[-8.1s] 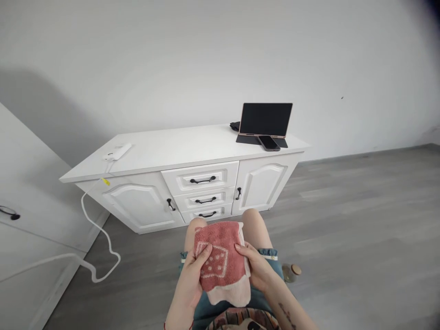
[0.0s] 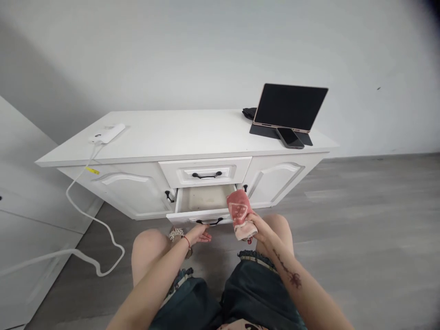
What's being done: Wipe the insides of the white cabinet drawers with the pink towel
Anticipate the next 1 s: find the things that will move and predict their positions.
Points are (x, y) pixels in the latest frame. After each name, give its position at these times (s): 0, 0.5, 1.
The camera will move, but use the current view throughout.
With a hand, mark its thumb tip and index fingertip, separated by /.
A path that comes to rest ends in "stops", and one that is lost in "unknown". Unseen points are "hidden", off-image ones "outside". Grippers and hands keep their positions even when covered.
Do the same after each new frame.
pink patterned towel: (241, 213) (236, 247) (235, 237)
left hand: (212, 223)/(211, 227) (225, 256)/(229, 242) (216, 246)/(214, 237)

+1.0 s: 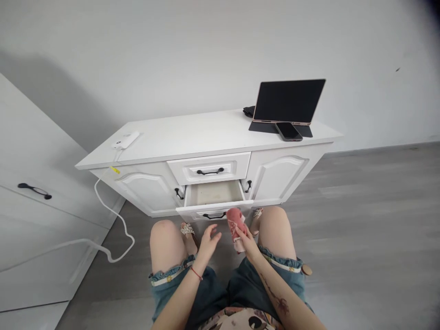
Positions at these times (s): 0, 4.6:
pink patterned towel: (237, 227) (276, 187)
left hand: (220, 234)/(218, 227) (212, 209)/(207, 210)
right hand: (237, 227)/(236, 224) (274, 188)/(275, 183)

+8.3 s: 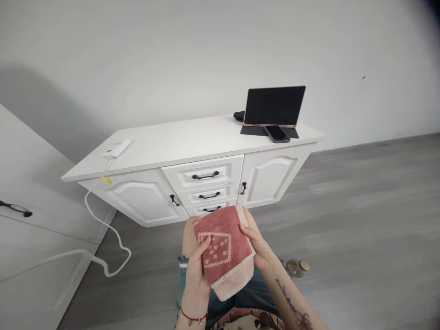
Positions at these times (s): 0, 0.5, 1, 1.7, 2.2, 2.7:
pink patterned towel: (224, 249) (237, 256) (236, 278) (223, 223) (235, 211) (247, 199)
white drawer with black handle: (205, 174) (205, 174) (205, 174) (205, 174) (204, 175) (207, 191)
left hand: (213, 236)/(213, 230) (213, 233)/(209, 218) (217, 250)/(215, 253) (210, 189)/(206, 192) (200, 178)/(196, 178) (202, 201)/(198, 206)
right hand: (237, 225)/(229, 214) (240, 225)/(235, 213) (221, 258)/(214, 242) (230, 232)/(220, 217) unknown

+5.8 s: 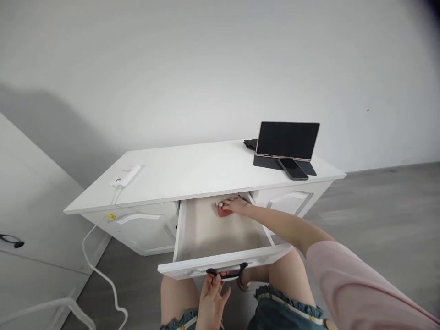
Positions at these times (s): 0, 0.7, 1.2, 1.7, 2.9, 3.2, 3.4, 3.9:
pink patterned towel: (223, 209) (227, 204) (240, 239) (244, 230) (178, 265) (204, 272) (247, 265) (271, 253)
right hand: (232, 209)/(223, 211) (237, 207)/(225, 201) (250, 237)/(241, 241) (254, 225)/(247, 230) (194, 281)/(198, 262) (203, 288)/(193, 284) (250, 277)/(242, 273) (266, 263)/(273, 253)

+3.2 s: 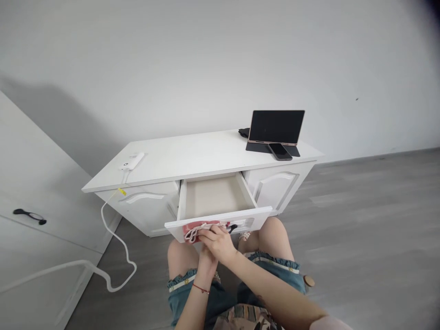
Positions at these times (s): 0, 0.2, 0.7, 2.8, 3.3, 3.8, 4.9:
pink patterned towel: (202, 230) (236, 224) (257, 217) (252, 216) (290, 229) (276, 248) (248, 259)
white drawer with black handle: (219, 219) (218, 219) (220, 218) (219, 221) (221, 219) (218, 199) (216, 189)
left hand: (214, 234)/(213, 231) (214, 235)/(211, 236) (217, 233)/(213, 234) (222, 232)/(222, 230) (220, 231)/(221, 231) (217, 205)/(215, 207) (239, 260)/(240, 254)
right hand: (201, 241)/(193, 238) (238, 232)/(232, 230) (252, 224)/(259, 217) (250, 223)/(250, 213) (281, 233)/(283, 224) (283, 236)/(267, 237) (254, 258)/(247, 254)

